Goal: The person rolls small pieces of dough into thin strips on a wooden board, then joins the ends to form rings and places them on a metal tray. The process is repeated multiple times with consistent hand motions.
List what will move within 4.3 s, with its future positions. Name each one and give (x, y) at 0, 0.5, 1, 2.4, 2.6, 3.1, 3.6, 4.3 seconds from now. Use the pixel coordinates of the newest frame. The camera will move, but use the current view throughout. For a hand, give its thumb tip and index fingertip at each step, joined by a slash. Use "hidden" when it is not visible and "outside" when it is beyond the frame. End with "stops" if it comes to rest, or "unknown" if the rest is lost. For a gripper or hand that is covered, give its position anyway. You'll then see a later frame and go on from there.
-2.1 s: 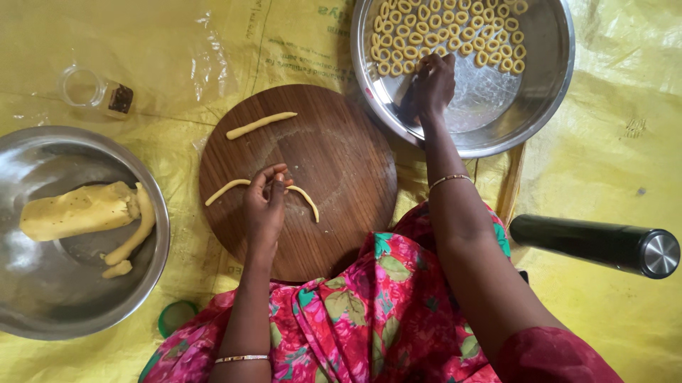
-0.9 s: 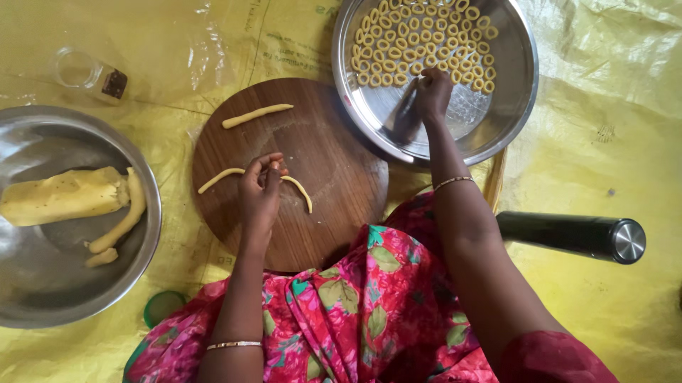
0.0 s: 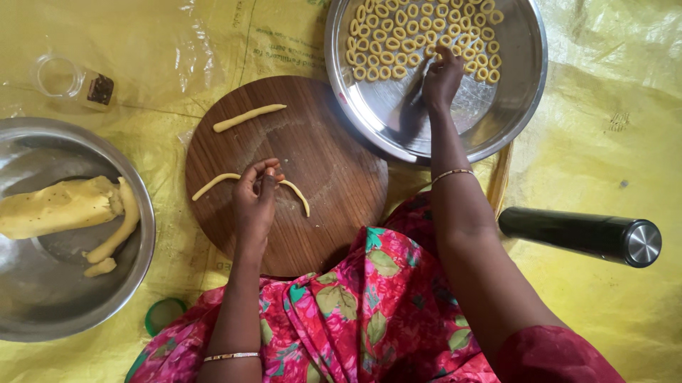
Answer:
small dough ring: (437, 57) (430, 59) (427, 59) (461, 55) (479, 69) hidden hidden hidden
left hand: (272, 169)/(277, 162) (272, 169)/(277, 162) (275, 170)/(280, 162) (279, 170)/(284, 163) (282, 171)/(286, 164) (283, 171)/(287, 164) (282, 171)/(286, 164) (252, 169)/(255, 161)
right hand: (438, 71)/(437, 49) (430, 66)/(430, 51) (427, 66)/(426, 52) (463, 68)/(465, 55) (477, 76)/(482, 67) (450, 70)/(460, 51) (450, 66)/(456, 54) (392, 81)/(389, 75)

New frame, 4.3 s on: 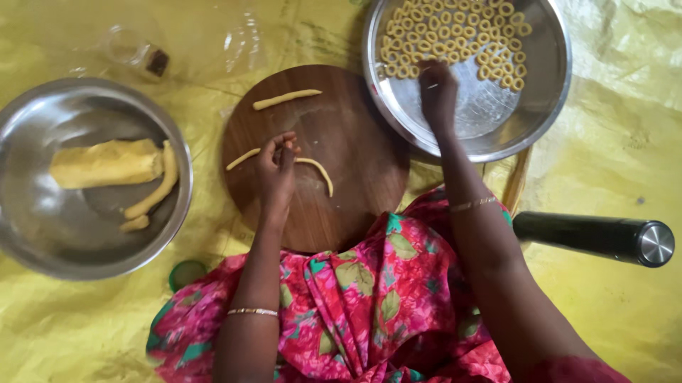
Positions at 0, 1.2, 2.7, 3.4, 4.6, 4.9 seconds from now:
long thin dough strip: (290, 159) (282, 149) (269, 154) (274, 161) stops
small dough ring: hidden hidden hidden (284, 150) (306, 156) (307, 154)
left hand: (290, 140)/(293, 134) (282, 154)/(285, 152) (299, 162)/(293, 157) (273, 145)/(275, 141) (298, 154)/(296, 141) (291, 153)/(297, 145)
right hand: (424, 76)/(422, 70) (313, 158)/(305, 151) (305, 165)/(295, 156) (309, 172)/(303, 163) (312, 147)/(309, 138) (313, 145)/(310, 136)

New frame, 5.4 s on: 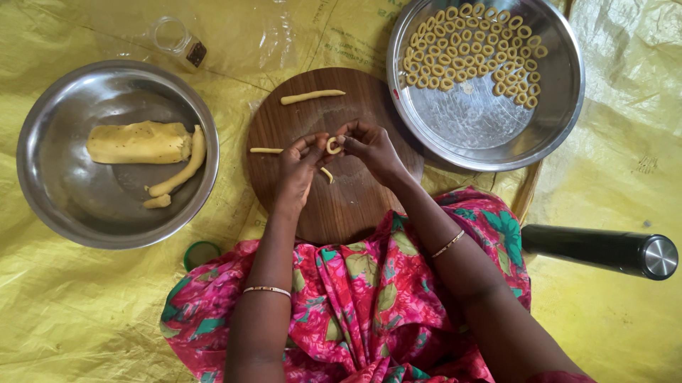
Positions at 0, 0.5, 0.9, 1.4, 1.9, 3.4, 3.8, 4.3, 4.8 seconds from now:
small dough ring: (334, 146) (333, 146) (330, 140) (331, 141) (331, 137) (475, 87) (471, 87) (469, 85) (466, 82)
left hand: (321, 140)/(326, 138) (327, 143)/(326, 139) (320, 139)/(322, 135) (322, 139)/(323, 134) (322, 139)/(320, 132) (342, 135)/(343, 129) (342, 135)/(343, 130) (341, 136)/(342, 130) (302, 128)/(306, 120)
right hand: (341, 137)/(337, 135) (338, 139)/(333, 136) (340, 135)/(337, 133) (343, 135)/(338, 132) (344, 136)/(337, 129) (469, 89)/(476, 83) (471, 84)/(474, 84) (470, 85)/(470, 82) (377, 124)/(373, 120)

